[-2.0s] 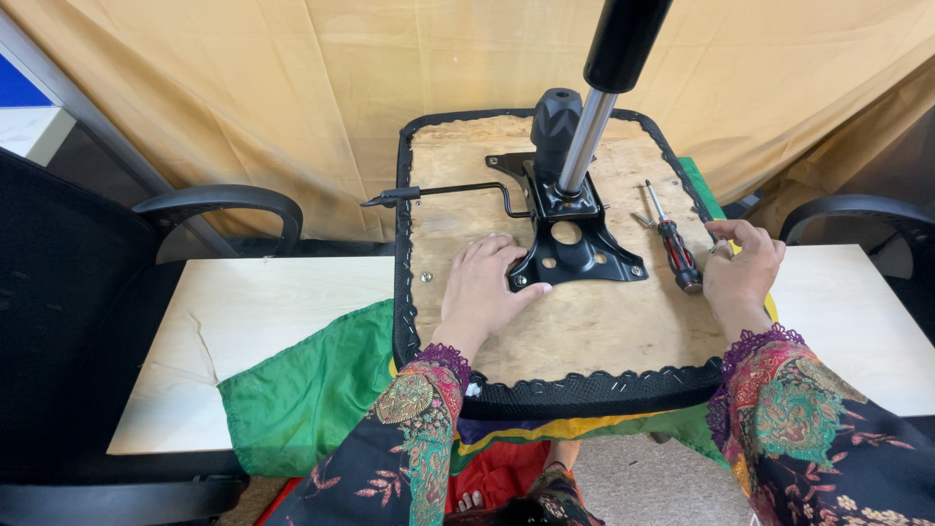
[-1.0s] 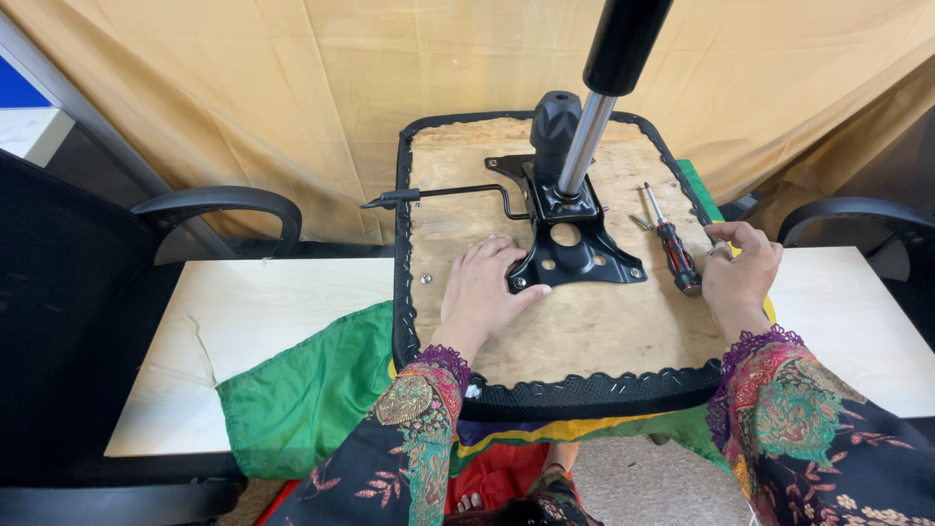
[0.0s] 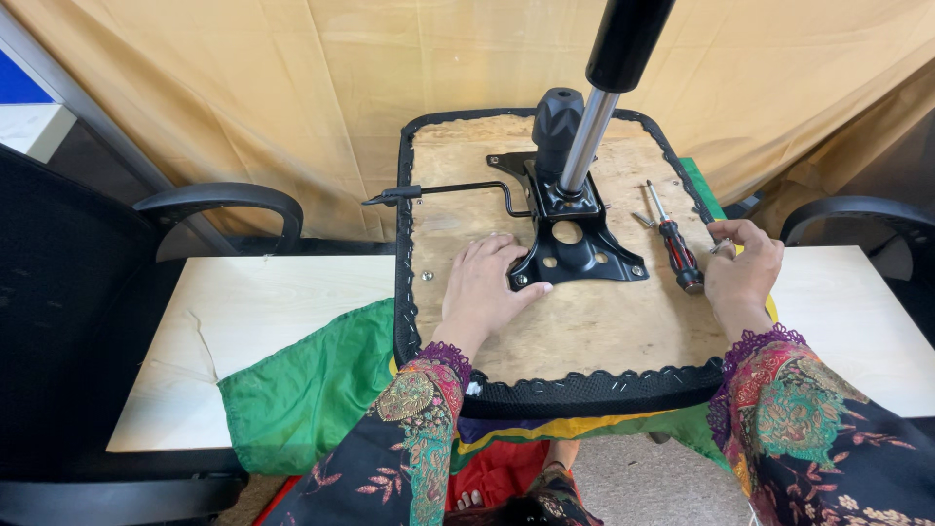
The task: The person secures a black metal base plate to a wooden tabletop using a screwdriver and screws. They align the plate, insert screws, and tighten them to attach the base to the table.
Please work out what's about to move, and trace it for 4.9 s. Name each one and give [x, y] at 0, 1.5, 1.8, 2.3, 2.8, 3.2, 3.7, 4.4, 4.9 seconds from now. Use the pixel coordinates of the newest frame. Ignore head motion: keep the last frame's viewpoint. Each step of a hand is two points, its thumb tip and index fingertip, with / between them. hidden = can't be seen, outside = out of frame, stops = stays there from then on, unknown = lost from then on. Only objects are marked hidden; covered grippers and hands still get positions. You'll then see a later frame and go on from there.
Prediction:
metal screw: [722, 247] [723, 239] [723, 243] [705, 205] [642, 227] [626, 234] stops
right hand: [723, 245]/[714, 232] [709, 236]/[715, 232] [720, 246]/[716, 236] [707, 206]/[707, 200] [641, 228]/[635, 219] [631, 236]/[623, 229] [673, 241]/[684, 227] [875, 210]/[751, 181] [804, 195]/[741, 203]

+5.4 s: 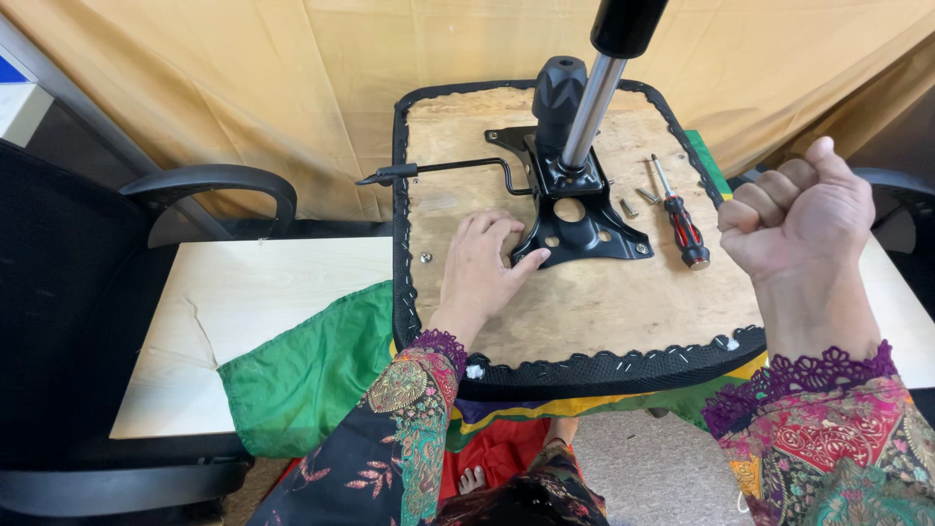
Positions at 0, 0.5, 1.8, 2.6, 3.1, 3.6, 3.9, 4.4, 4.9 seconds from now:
red and black screwdriver: [679, 219] [679, 219] [697, 206] [744, 171] [726, 185] [716, 191] [717, 191] [715, 192] [700, 179]
right hand: [838, 133]/[820, 199] [610, 268]/[650, 198] [696, 218]/[718, 205] [759, 129]/[799, 111] [730, 157]/[769, 128] [722, 162]/[759, 131] [722, 163]/[761, 132] [724, 162]/[761, 132] [700, 169]/[731, 121]

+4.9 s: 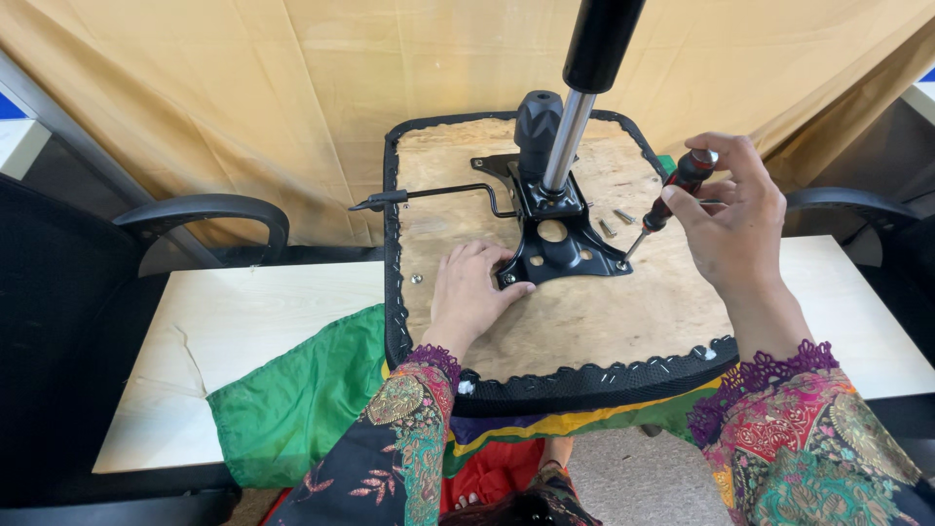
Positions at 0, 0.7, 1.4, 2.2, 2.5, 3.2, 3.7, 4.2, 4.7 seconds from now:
red and black screwdriver: [668, 200] [669, 201] [668, 204] [675, 215] [675, 224] [659, 204] [666, 204] [665, 196] [655, 195]
right hand: [670, 191]/[694, 148] [680, 180]/[684, 144] [690, 179]/[677, 159] [732, 177]/[705, 180] [725, 179]/[709, 205] [686, 129]/[692, 148] [690, 141]/[709, 144] [705, 138]/[701, 136] [661, 145]/[663, 141]

